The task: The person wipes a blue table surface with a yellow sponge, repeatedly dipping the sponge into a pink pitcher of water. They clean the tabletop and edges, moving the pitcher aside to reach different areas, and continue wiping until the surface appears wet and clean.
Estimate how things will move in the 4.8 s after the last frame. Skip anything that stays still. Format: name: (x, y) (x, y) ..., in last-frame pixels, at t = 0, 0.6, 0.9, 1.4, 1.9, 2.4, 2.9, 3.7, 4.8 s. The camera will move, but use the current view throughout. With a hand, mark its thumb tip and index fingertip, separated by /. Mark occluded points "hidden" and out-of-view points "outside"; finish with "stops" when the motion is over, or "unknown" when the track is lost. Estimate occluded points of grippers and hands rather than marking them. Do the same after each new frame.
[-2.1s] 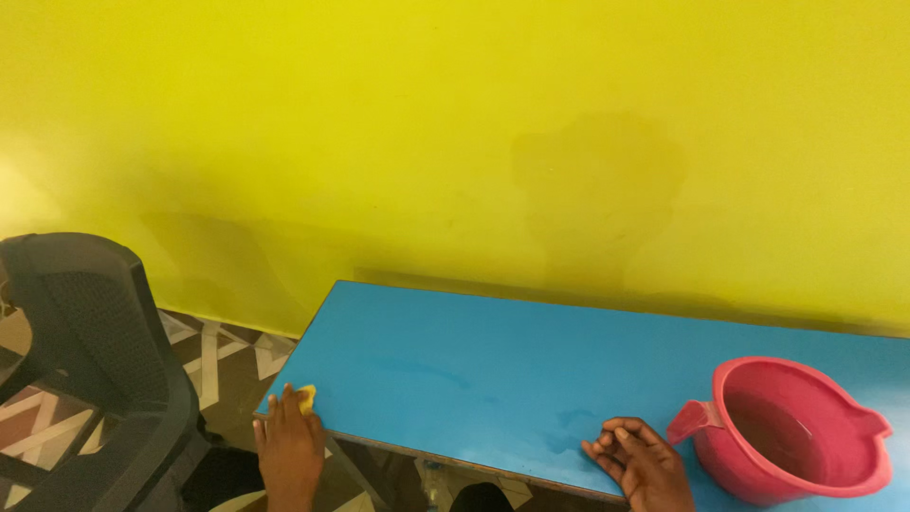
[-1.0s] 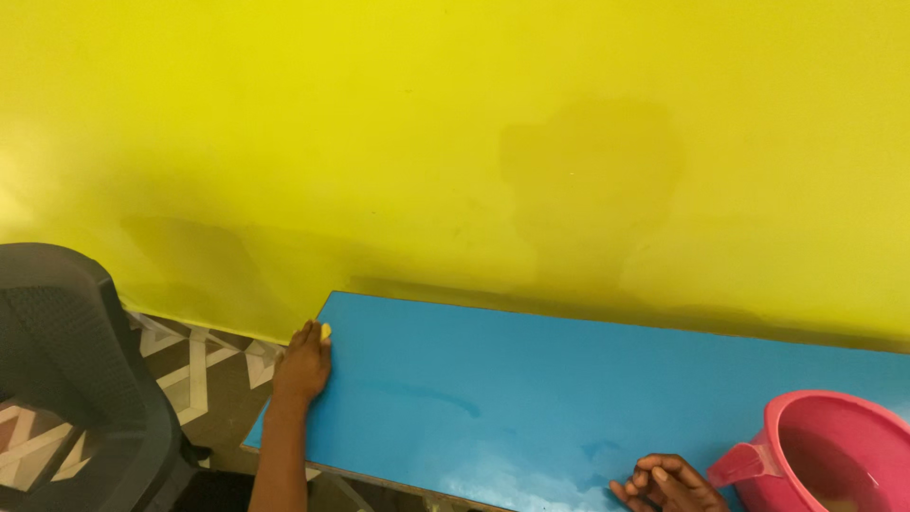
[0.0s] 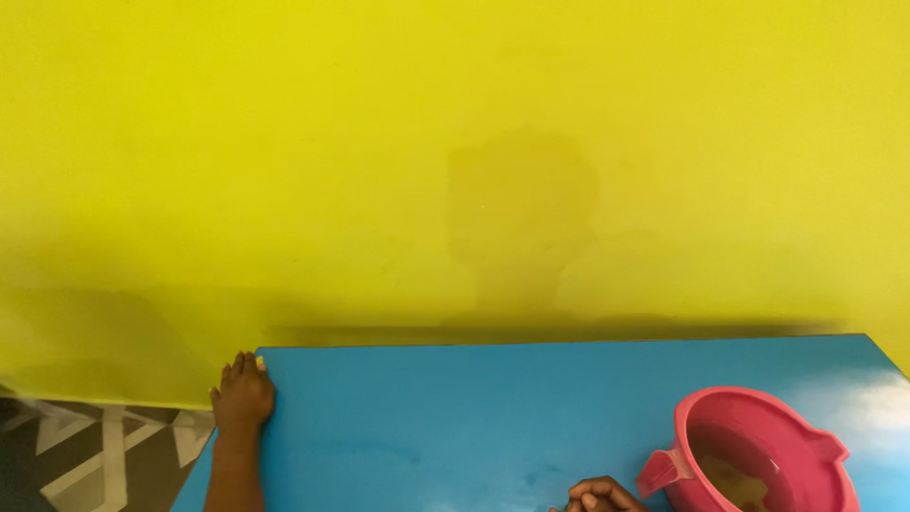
yellow sponge: (257, 364) (282, 446) (269, 487) (295, 374) (317, 368) (281, 450) (491, 438) (463, 359) (436, 352)
left hand: (262, 365)/(248, 352) (284, 456)/(268, 430) (269, 484)/(257, 461) (313, 378)/(283, 360) (339, 376)/(307, 356) (286, 464)/(266, 438) (484, 455)/(486, 418) (463, 368)/(460, 343) (439, 361)/(425, 337)
right hand: (582, 490)/(566, 487) (585, 492)/(570, 489) (583, 492)/(571, 490) (585, 496)/(569, 493) (588, 502)/(570, 495) (594, 505)/(580, 499) (597, 503)/(583, 498) (591, 503)/(577, 501) (576, 496)/(564, 496)

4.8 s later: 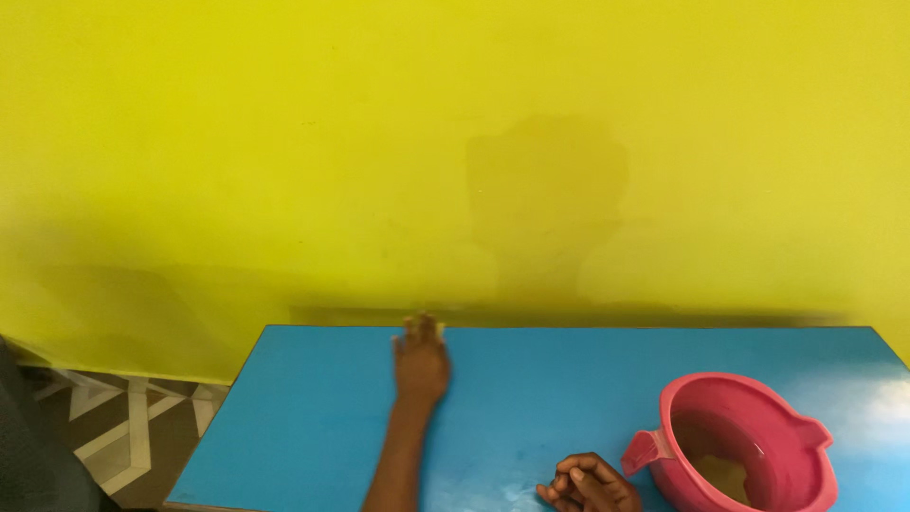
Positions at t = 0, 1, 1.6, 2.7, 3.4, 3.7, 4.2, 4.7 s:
yellow sponge: (438, 331) (308, 394) (573, 436) (581, 480) (264, 457) (279, 463) outside (396, 418)
pink plastic pitcher: (738, 447) (738, 447) (738, 447) (738, 447) (737, 452) (677, 442) (426, 433) (403, 444)
left hand: (440, 341)/(427, 317) (316, 403)/(294, 382) (566, 452)/(567, 413) (586, 499)/(585, 454) (267, 470)/(253, 444) (280, 478)/(269, 453) outside (400, 448)/(404, 392)
right hand: (573, 470)/(560, 470) (587, 473)/(573, 493) (606, 484)/outside outside (800, 467)/(817, 451) (742, 452)/(731, 435) (470, 426)/(466, 406) (432, 412)/(435, 413)

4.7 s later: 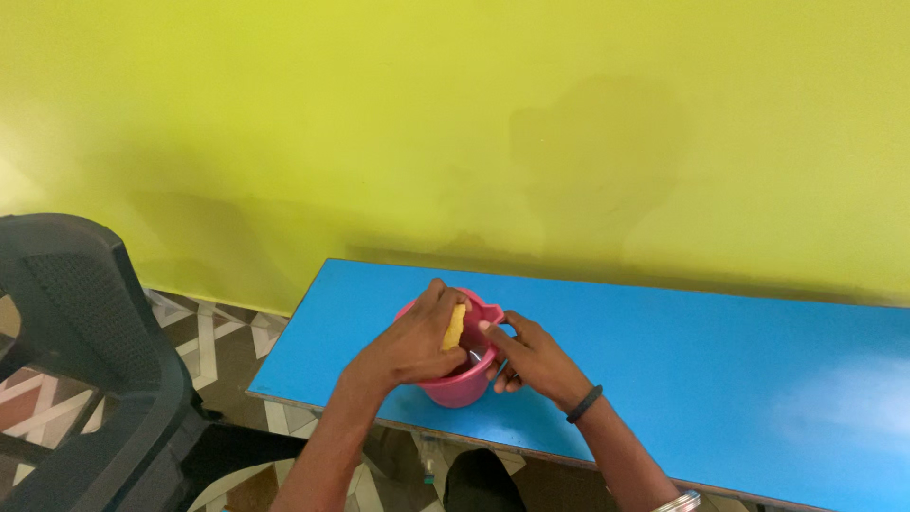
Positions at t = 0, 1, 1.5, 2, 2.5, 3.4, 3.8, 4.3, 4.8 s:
yellow sponge: (454, 327) (483, 290) (683, 383) (718, 351) (704, 361) (823, 311) (638, 318) (896, 300) outside
pink plastic pitcher: (455, 353) (465, 327) stops
left hand: (456, 351)/(462, 307) (494, 311)/(495, 266) (640, 375)/(629, 339) (602, 367)/(603, 362) (604, 369)/(606, 365) (600, 368)/(602, 365) (600, 370)/(602, 367) (592, 368)/(596, 367) (578, 366)/(578, 364)
right hand: (486, 326)/(485, 332) (491, 354)/(510, 291) (679, 399)/(686, 354) (721, 361)/(723, 330) (700, 371)/(715, 336) (812, 311)/(844, 288) (637, 326)/(644, 298) (895, 306)/outside outside

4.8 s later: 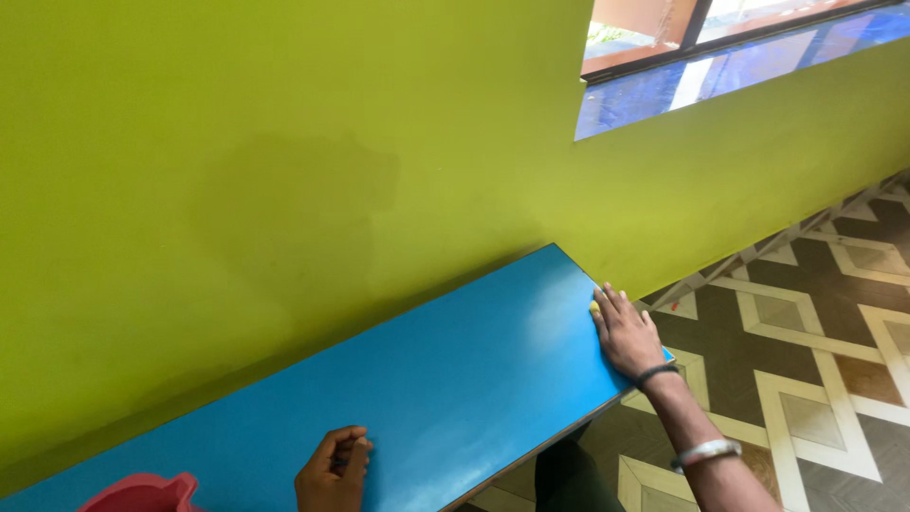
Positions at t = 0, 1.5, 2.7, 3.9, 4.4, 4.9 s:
yellow sponge: (596, 309) (542, 335) (551, 383) (480, 385) (359, 486) (401, 416)
left hand: (360, 437)/(361, 433) (359, 437)/(363, 430) (362, 435)/(365, 428) (338, 438)/(341, 431) (326, 439)/(327, 433) (314, 474)/(317, 467)
right hand: (593, 315)/(596, 290) (545, 345)/(539, 312) (559, 403)/(551, 390) (487, 408)/(477, 386) (375, 508)/(360, 496) (408, 434)/(397, 418)

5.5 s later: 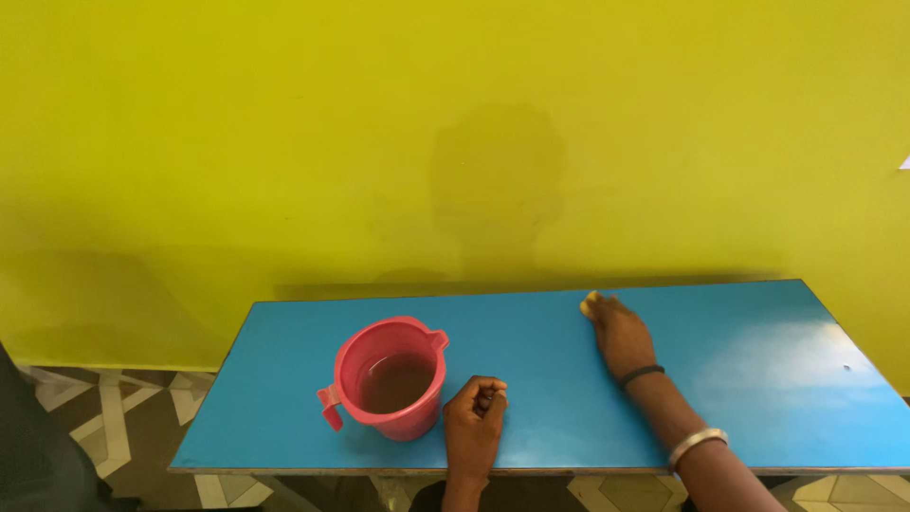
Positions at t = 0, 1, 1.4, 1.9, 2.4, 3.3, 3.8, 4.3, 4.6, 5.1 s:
yellow sponge: (589, 304) (578, 288) (470, 318) (563, 310) (505, 452) (450, 326) (388, 401) (424, 392) (437, 383) (456, 391)
pink plastic pitcher: (391, 378) (391, 378) (391, 378) (391, 378) (391, 378) (382, 382) (554, 367) (682, 380) (669, 380) (696, 379)
left hand: (502, 392)/(505, 388) (504, 393)/(507, 390) (504, 395)/(507, 389) (502, 394)/(505, 390) (464, 457)/(468, 450) (311, 390)/(320, 431) (479, 353)/(482, 395) (621, 342)/(611, 374) (612, 345)/(601, 373) (454, 395)/(447, 361)
right hand: (589, 310)/(589, 300) (581, 304)/(574, 287) (484, 343)/(467, 320) (580, 331)/(560, 307) (540, 489)/(499, 450) (451, 338)/(442, 323) (397, 430)/(379, 402) (418, 424)/(416, 391) (426, 417)/(429, 384) (467, 404)/(475, 349)

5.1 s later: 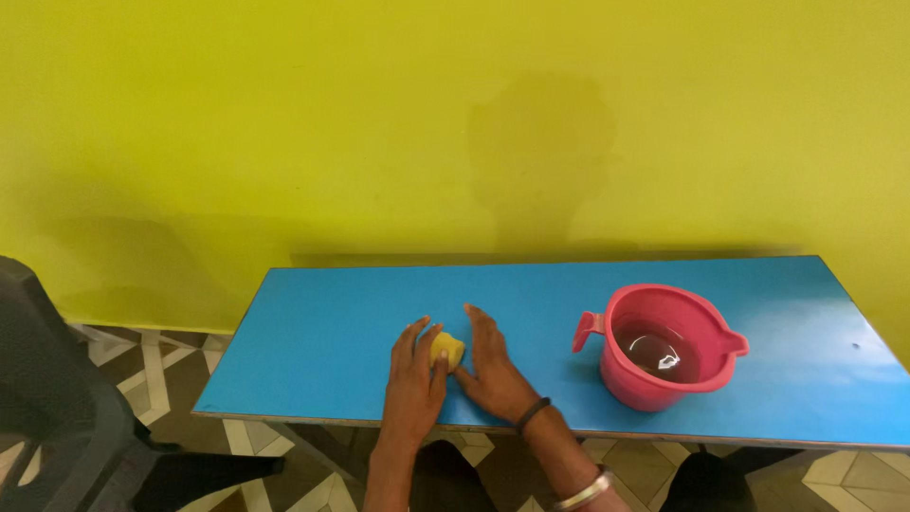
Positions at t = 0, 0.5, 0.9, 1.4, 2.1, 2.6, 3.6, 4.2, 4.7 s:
yellow sponge: (446, 350) (376, 327) (464, 336) (342, 303) (317, 276) (395, 267) (310, 277) (421, 310) (292, 308)
left hand: (445, 353)/(439, 322) (383, 331)/(362, 311) (468, 341)/(457, 313) (346, 306)/(328, 286) (321, 280)/(303, 265) (399, 274)/(385, 253) (315, 279)/(295, 264) (421, 317)/(414, 289) (297, 313)/(277, 294)
right hand: (459, 364)/(467, 313) (473, 352)/(478, 318) (478, 351)/(475, 316) (486, 348)/(484, 316) stops

